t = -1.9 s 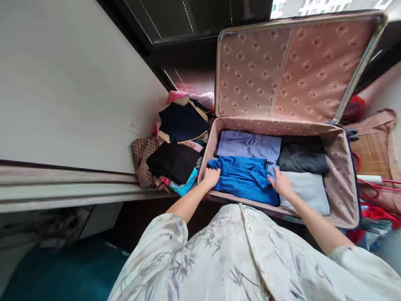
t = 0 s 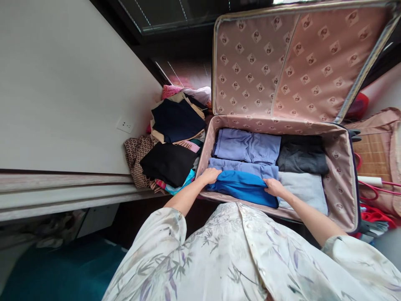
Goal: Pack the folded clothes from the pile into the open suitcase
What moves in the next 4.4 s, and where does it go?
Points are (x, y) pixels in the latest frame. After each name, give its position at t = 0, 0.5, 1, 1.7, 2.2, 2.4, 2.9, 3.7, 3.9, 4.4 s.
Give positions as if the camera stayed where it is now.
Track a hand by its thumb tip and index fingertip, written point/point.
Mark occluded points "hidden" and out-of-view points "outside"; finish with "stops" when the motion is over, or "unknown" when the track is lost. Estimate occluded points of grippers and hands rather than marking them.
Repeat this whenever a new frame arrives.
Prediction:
black folded garment: (169, 164) (169, 164) (169, 164) (175, 163) (168, 163) (165, 168) (230, 176) (221, 146) (224, 149) (225, 147)
left hand: (214, 178)/(220, 174) (211, 185)/(216, 183) (220, 192)/(234, 180) (159, 157)/(155, 155) (150, 164)/(145, 162) (151, 175)/(141, 173) (205, 157)/(199, 154) (202, 179)/(200, 180) (202, 184)/(202, 184) (185, 176)/(186, 172)
right hand: (266, 189)/(262, 183) (277, 201)/(267, 192) (262, 197)/(250, 184) (238, 188)/(234, 181) (229, 183)/(225, 173) (214, 187)/(217, 155) (233, 182)/(231, 176) (221, 157)/(218, 144) (217, 150)/(216, 138) (217, 149)/(218, 138)

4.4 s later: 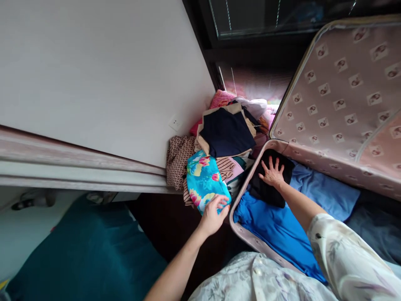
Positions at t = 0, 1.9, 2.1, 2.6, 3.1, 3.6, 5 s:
navy folded garment: (227, 132) (346, 219) (336, 210) (385, 229) (395, 233) (391, 233) (391, 232)
tan folded shorts: (249, 125) (249, 125) (249, 125) (249, 125) (249, 125) (249, 125) (235, 143)
left hand: (228, 206)/(229, 201) (284, 281)/(282, 283) (285, 282)/(282, 283) (290, 281)/(284, 280) (280, 273)/(275, 272) (281, 267)/(281, 270) (230, 142)/(226, 141)
right hand: (259, 174)/(262, 161) (357, 209)/(355, 205) (349, 210)/(350, 204) outside outside (379, 231)/(388, 222) (337, 264)/(354, 249)

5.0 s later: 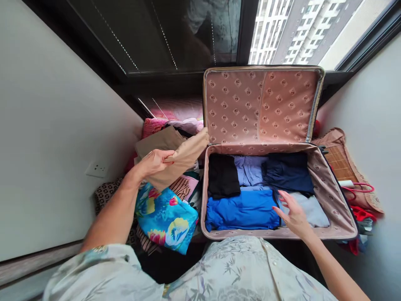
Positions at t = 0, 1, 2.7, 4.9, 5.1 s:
tan folded shorts: (179, 161) (249, 196) (300, 206) stops
red garment: (362, 215) (362, 215) hidden hidden (373, 224)
left hand: (172, 161)/(169, 162) (239, 186)/(236, 182) (278, 221)/(285, 208) (266, 222)/(259, 216) (266, 222)/(259, 216)
right hand: (274, 206)/(276, 191) (264, 198)/(262, 192) (318, 210)/(321, 206) unknown

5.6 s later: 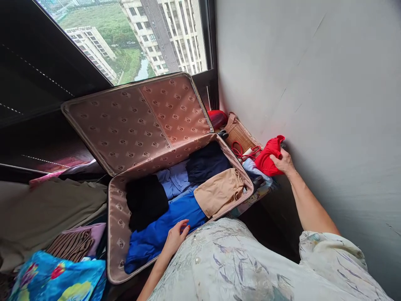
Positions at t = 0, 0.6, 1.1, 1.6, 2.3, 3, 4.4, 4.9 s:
red garment: (269, 156) (261, 134) (173, 161) (173, 179) (171, 178) (168, 180) (107, 220) hidden
white and light blue garment: hidden hidden hidden (149, 192) (150, 195) (150, 195) (169, 182) (160, 182)
left hand: (188, 226)/(190, 222) (189, 226)/(191, 222) (176, 236)/(179, 227) (154, 260)/(160, 249) (169, 199)/(167, 188) (177, 177)/(179, 179) (84, 243)/(88, 231) unknown
right hand: (270, 155)/(270, 147) (264, 132)/(263, 123) (178, 152)/(177, 144) (190, 167)/(192, 159) (187, 176)/(191, 166) (188, 175)/(188, 171) (182, 176)/(188, 172) (171, 174)/(173, 171)

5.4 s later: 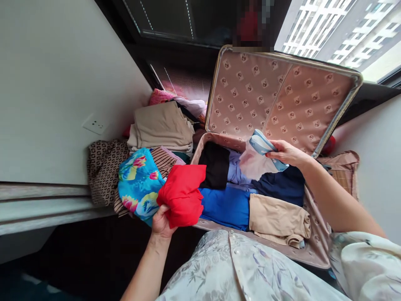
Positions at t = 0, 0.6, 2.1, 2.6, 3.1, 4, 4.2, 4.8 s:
red garment: hidden (184, 200) hidden (211, 202) (252, 176) (249, 165) (249, 166) (246, 166)
white and light blue garment: (260, 156) (239, 177) (240, 175) (233, 185) stops
right hand: (264, 158)/(261, 154) (243, 200)/(237, 197) (236, 175)/(239, 164) (232, 195)/(227, 172) unknown

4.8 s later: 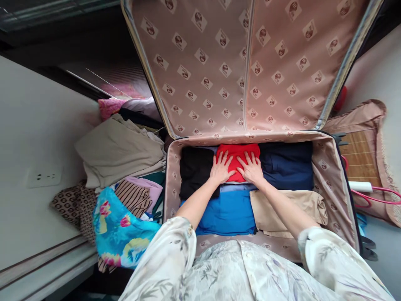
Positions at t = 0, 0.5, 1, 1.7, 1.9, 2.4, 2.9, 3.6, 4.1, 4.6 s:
grey-beige folded garment: (120, 150) (120, 150) (120, 150) (130, 150) (132, 149) (131, 154) (130, 153) (130, 151) (123, 152) (129, 149)
left hand: (237, 171)/(234, 156) (237, 169)/(233, 156) (169, 200)/(165, 187) unknown
right hand: (237, 168)/(237, 157) (239, 165)/(239, 154) (241, 167)/(241, 157) (227, 175)/(227, 164) stops

